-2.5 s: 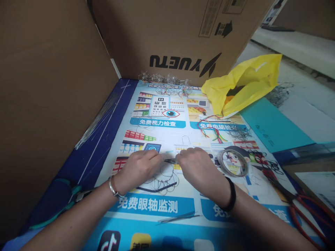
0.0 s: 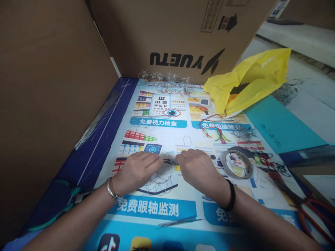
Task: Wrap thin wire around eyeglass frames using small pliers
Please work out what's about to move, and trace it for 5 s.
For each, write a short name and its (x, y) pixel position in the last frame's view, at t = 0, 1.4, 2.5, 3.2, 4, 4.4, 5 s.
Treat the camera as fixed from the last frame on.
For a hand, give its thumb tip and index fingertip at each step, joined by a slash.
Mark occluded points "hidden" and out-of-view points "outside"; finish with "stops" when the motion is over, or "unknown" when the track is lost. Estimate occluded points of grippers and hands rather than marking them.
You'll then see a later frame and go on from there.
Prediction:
small pliers with yellow-black handles: (174, 162) (174, 162) (178, 169) (177, 172) (189, 175) (185, 187) (183, 189)
looped wire frame with white center: (160, 174) (161, 175) (159, 173) (160, 176) (163, 178) (165, 178) (168, 177)
left hand: (156, 163)/(162, 162) (157, 165)/(163, 164) (156, 160)/(160, 162) (157, 163)/(161, 161) (156, 171)/(158, 172) (159, 174)/(158, 176) (164, 173)/(161, 173)
right hand: (184, 163)/(181, 165) (185, 162)/(182, 166) (189, 168)/(186, 171) (187, 169)/(184, 171) (199, 173)/(196, 176) (197, 185)/(194, 189) (194, 188)/(192, 190)

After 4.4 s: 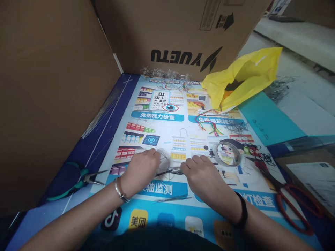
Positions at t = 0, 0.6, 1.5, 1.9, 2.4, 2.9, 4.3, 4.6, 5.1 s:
small pliers with yellow-black handles: (179, 171) (176, 172) (175, 161) (174, 160) (189, 165) (177, 154) stops
looped wire frame with white center: (162, 163) (164, 163) (164, 150) (169, 149) stops
left hand: (156, 160)/(156, 162) (161, 159)/(159, 160) (162, 147)/(161, 151) (174, 152)/(174, 154) (175, 155)/(174, 156) (165, 157)/(170, 141) (167, 153)/(176, 142) stops
right hand: (189, 170)/(187, 173) (186, 172)/(185, 173) (184, 161)/(182, 163) (183, 160)/(181, 162) (198, 166)/(196, 167) (177, 156)/(172, 146) stops

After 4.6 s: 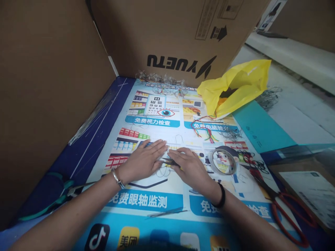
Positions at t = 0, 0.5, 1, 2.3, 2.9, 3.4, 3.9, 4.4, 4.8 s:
small pliers with yellow-black handles: (172, 162) (171, 163) (167, 190) stops
left hand: (161, 162)/(169, 148) (161, 163)/(170, 148) (143, 182)/(148, 181) (136, 190)/(149, 186) (146, 186)/(159, 175) (148, 175)/(158, 163) (150, 164)/(157, 153) (155, 155)/(168, 148) (155, 155)/(167, 148)
right hand: (173, 166)/(168, 154) (174, 165)/(167, 154) (170, 188)/(163, 182) (168, 187)/(161, 183) stops

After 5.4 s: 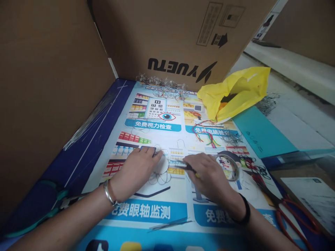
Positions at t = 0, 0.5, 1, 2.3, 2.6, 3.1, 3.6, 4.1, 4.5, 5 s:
small pliers with yellow-black handles: (187, 167) (196, 149) (192, 148) (173, 157) (174, 157) (174, 157) (172, 154) (171, 151) stops
left hand: (150, 160)/(162, 152) (146, 158)/(155, 156) (157, 152)/(156, 156) (156, 155)/(166, 147) (154, 155)/(165, 146) (158, 155)/(164, 147) (157, 157)/(157, 154) (156, 156)/(158, 153) (154, 156)/(155, 155) (152, 155)/(153, 157)
right hand: (189, 169)/(183, 162) (199, 152)/(201, 154) (200, 150)/(196, 153) (177, 161)/(175, 159) (177, 161)/(176, 161) (177, 160)/(176, 159) (176, 158)/(174, 155) (177, 156)/(172, 151) stops

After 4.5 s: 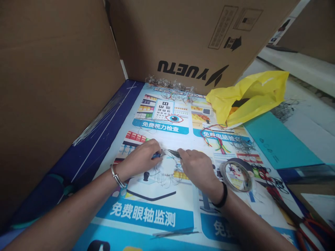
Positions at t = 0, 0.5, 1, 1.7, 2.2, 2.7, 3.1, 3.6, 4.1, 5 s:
small pliers with yellow-black handles: (177, 154) (177, 154) (178, 155) (179, 154) (185, 158) (175, 159) (174, 160) (175, 160) (172, 159) (171, 159)
left hand: (160, 158)/(161, 156) (159, 156)/(160, 159) (159, 157)/(160, 159) (167, 153)/(169, 154) (164, 152)/(166, 155) (164, 152)/(164, 155) (163, 152)/(163, 155) (162, 152)/(162, 155) (162, 151)/(160, 155) (165, 154)/(163, 157)
right hand: (185, 157)/(180, 153) (186, 158)/(180, 154) (186, 158)/(181, 154) (186, 158)/(181, 155) (193, 162)/(187, 159) (186, 164)/(182, 164) (186, 165)/(182, 165) (186, 165)/(183, 164) (182, 163)/(180, 163) (179, 161)/(177, 162)

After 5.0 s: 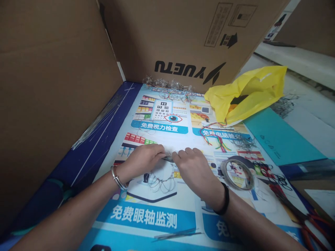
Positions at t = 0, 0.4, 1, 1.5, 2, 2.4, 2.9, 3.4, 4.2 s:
small pliers with yellow-black handles: (171, 159) (172, 159) (174, 160) (173, 159) (173, 159) (173, 159) (173, 160) (179, 162) (175, 162)
left hand: (164, 154)/(162, 158) (163, 154)/(163, 158) (165, 155)/(165, 159) (165, 155)/(165, 159) (160, 156)/(164, 162) (159, 157)/(164, 161) (158, 157)/(166, 161) (162, 156)/(166, 160) (165, 159)/(165, 162)
right hand: (179, 161)/(177, 162) (182, 162)/(180, 163) (181, 160)/(179, 161) (181, 160)/(178, 160) (182, 160)/(179, 162) (181, 159)/(179, 160) (181, 160)/(179, 161) (189, 162)/(185, 163) (184, 160)/(182, 163)

